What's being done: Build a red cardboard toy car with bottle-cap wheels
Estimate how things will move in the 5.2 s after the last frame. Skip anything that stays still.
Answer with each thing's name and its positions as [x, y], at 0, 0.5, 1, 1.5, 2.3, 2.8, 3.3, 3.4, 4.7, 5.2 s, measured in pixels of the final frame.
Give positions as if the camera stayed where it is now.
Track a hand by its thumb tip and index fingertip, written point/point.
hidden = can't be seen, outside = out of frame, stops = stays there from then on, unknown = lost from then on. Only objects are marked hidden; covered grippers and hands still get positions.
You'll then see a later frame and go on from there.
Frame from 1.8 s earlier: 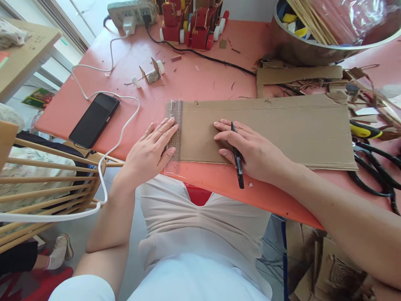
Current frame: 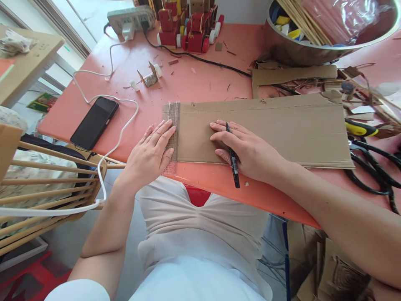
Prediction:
black marker pen: [232, 155] [232, 154] [232, 155] [232, 154] [233, 154] [244, 154] [219, 138] [218, 138] [207, 148] [208, 166]
right hand: [216, 148]/[206, 145] [216, 148]/[206, 145] [215, 148]/[205, 145] [216, 149]/[207, 145] [216, 149]/[207, 145] [207, 138]/[201, 136] [175, 129]/[182, 148] [180, 136]/[183, 142] [183, 149]/[189, 146] [187, 167]/[189, 163]

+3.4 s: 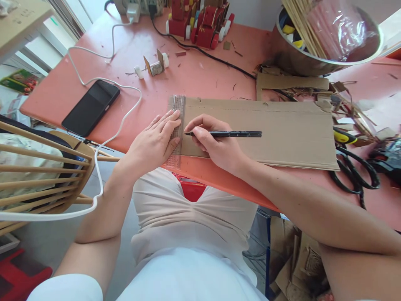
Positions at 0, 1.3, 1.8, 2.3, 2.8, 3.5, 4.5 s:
black marker pen: [226, 134] [213, 143] [214, 160] [215, 148] [214, 136] [209, 103] [209, 88]
right hand: [188, 128]/[189, 135] [188, 143]/[195, 140] [192, 161]/[195, 156] [190, 151]/[194, 149] [189, 140]/[194, 136] [188, 110]/[192, 106] [185, 96]/[193, 92]

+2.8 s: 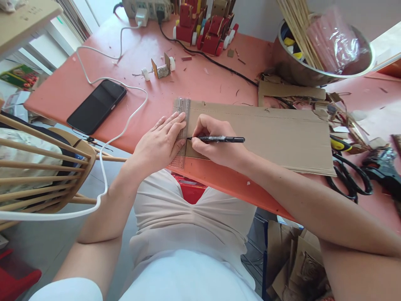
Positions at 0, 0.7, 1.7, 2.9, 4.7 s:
large brown cardboard sheet: [253, 135] [253, 135] [253, 135] [259, 123] outside
black marker pen: [217, 139] [214, 106] [214, 92] [243, 104] [276, 160]
left hand: [179, 138]/[185, 128] [178, 139]/[186, 128] [178, 139]/[185, 129] [160, 108]/[161, 100] [252, 70]/[232, 53]
right hand: [193, 142]/[198, 138] [191, 112]/[197, 108] [189, 99]/[198, 95] [235, 73]/[232, 75] unknown

